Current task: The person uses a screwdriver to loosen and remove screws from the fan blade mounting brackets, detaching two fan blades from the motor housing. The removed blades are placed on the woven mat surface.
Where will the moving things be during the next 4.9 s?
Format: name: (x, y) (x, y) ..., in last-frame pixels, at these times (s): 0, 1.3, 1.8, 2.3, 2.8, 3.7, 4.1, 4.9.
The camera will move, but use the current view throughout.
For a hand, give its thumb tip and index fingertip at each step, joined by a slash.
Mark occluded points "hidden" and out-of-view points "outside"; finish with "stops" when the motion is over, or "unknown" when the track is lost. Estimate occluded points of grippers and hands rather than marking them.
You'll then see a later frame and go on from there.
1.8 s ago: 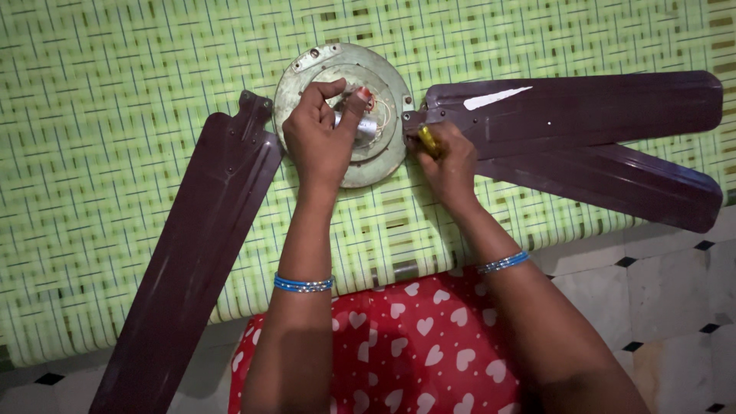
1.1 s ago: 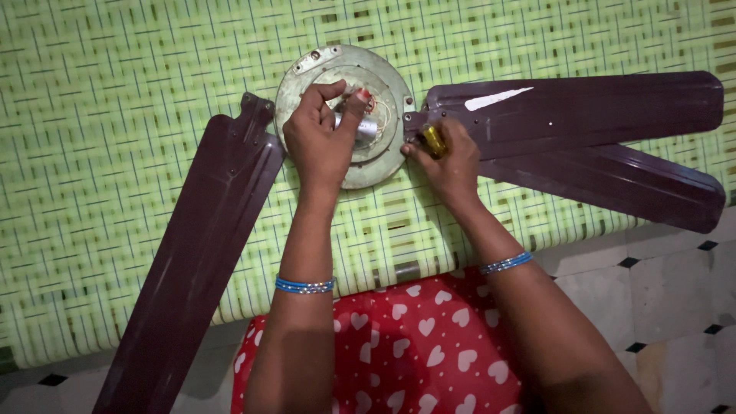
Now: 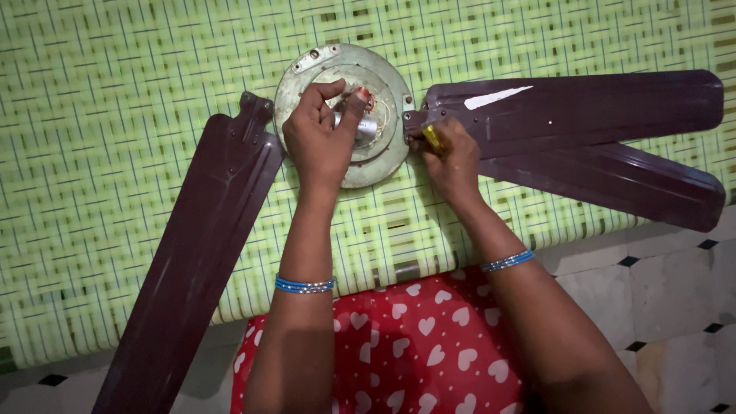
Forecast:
yellow-handled screwdriver: (432, 137) (433, 136) (429, 135) (431, 135) (433, 133) (428, 132) (428, 132) (456, 115)
right hand: (419, 147)/(420, 128) (412, 144)/(422, 129) (408, 148)/(426, 129) (414, 142)/(422, 124) (413, 142)/(422, 128) (414, 143)/(423, 124) (406, 143)/(425, 129) (444, 117)/(458, 85)

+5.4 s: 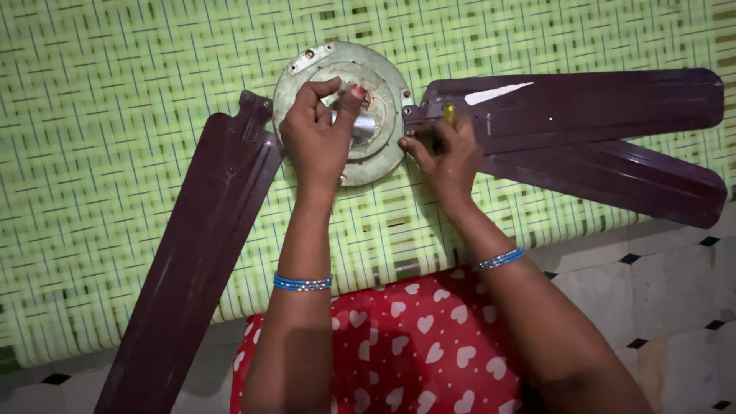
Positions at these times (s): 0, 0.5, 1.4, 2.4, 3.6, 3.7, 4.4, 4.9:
right hand: (401, 141)/(422, 133) (409, 137)/(420, 131) (404, 136)/(420, 127) (411, 131)/(416, 121) (410, 130)/(415, 119) (408, 130)/(414, 119) (404, 131)/(417, 123) (412, 127)/(415, 119)

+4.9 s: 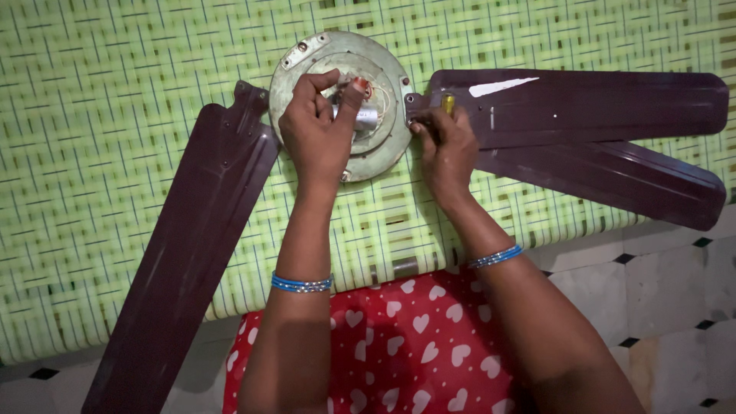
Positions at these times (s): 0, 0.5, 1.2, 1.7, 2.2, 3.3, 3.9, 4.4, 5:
yellow-handled screwdriver: (447, 105) (453, 102) (440, 110) (467, 94) (473, 95) (455, 107) (455, 101) (448, 105) (456, 100)
maroon fan blade with white patch: (573, 107) (573, 107) (573, 107) (569, 107) (585, 99) (597, 98) (595, 87) stops
plain maroon fan blade: (603, 174) (603, 174) (603, 174) (603, 174) (603, 174) (582, 166) (581, 166) (574, 164) (574, 158)
left hand: (361, 84)/(338, 80) (361, 83)/(337, 78) (398, 119)/(417, 129) (425, 120)/(425, 149) (367, 105)/(332, 75) (369, 132)/(328, 102) (385, 111)/(334, 68) (367, 98)/(348, 71) (358, 123)/(358, 98)
right hand: (413, 123)/(417, 116) (423, 120)/(426, 111) (424, 136)/(411, 118) (426, 128)/(436, 100) (457, 114)/(455, 94) (427, 155)/(437, 114) (429, 158)/(440, 117) (428, 168)/(435, 127) (425, 150)/(434, 113)

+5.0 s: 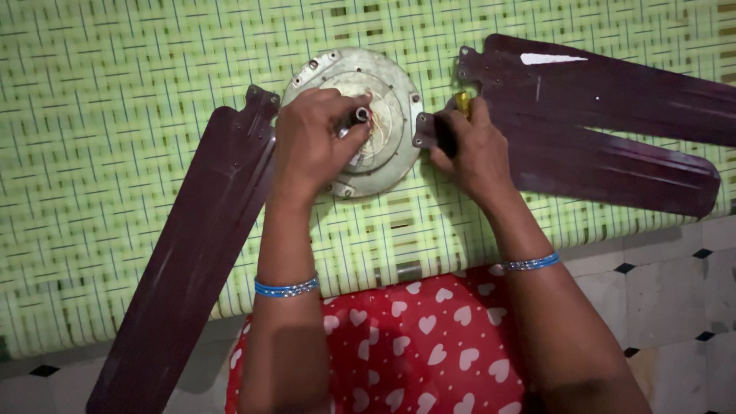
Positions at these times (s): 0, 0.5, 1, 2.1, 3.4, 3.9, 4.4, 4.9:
yellow-handled screwdriver: (463, 103) (459, 101) (452, 111) (448, 117) stops
left hand: (366, 126)/(366, 101) (374, 126)/(372, 101) (372, 129)/(371, 103) (378, 123)/(372, 98) (372, 160)/(347, 106) stops
right hand: (432, 153)/(441, 117) (428, 152)/(438, 115) (421, 166)/(438, 134) (416, 176)/(433, 134) stops

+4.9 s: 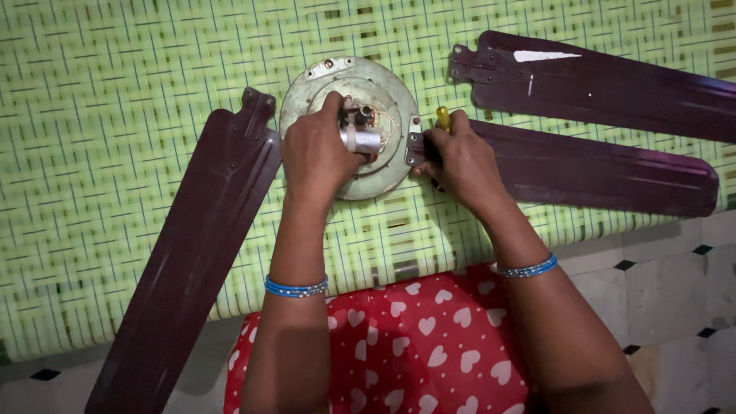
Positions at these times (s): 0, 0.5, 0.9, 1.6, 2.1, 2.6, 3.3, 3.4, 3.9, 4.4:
yellow-handled screwdriver: (443, 118) (443, 120) (443, 121) (442, 121) (443, 120) (443, 119) (454, 111) (471, 104) (443, 115) (438, 118)
left hand: (372, 157)/(342, 108) (371, 158)/(341, 105) (372, 156)/(341, 105) (373, 157)/(341, 105) (376, 171)/(342, 109) (318, 110)/(329, 83) (399, 130)/(416, 119) (416, 145)/(438, 129) (406, 153)/(411, 106) (411, 155)/(418, 118)
right hand: (417, 174)/(429, 134) (416, 173)/(430, 135) (415, 173)/(431, 135) (416, 170)/(430, 134) (417, 172)/(429, 135) (417, 172)/(427, 133) (424, 148)/(434, 120) (441, 125)/(441, 117) (419, 156)/(412, 138) (414, 159)/(414, 147)

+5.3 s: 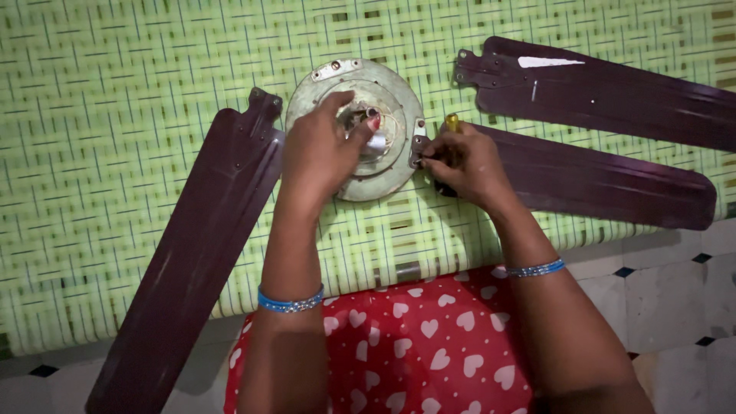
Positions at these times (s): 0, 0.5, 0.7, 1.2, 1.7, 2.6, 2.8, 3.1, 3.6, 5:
yellow-handled screwdriver: (452, 124) (446, 124) (443, 125) (440, 126) (439, 127) (441, 125) (439, 126) (438, 125) (436, 129) (434, 131)
left hand: (380, 120)/(353, 88) (379, 121)/(367, 93) stops
right hand: (428, 165)/(430, 154) (422, 165)/(426, 151) (420, 165)/(421, 151) (418, 166)/(422, 157) (417, 165)/(413, 148) (420, 167)/(422, 155) (418, 169)/(424, 156) (419, 168)/(420, 154) stops

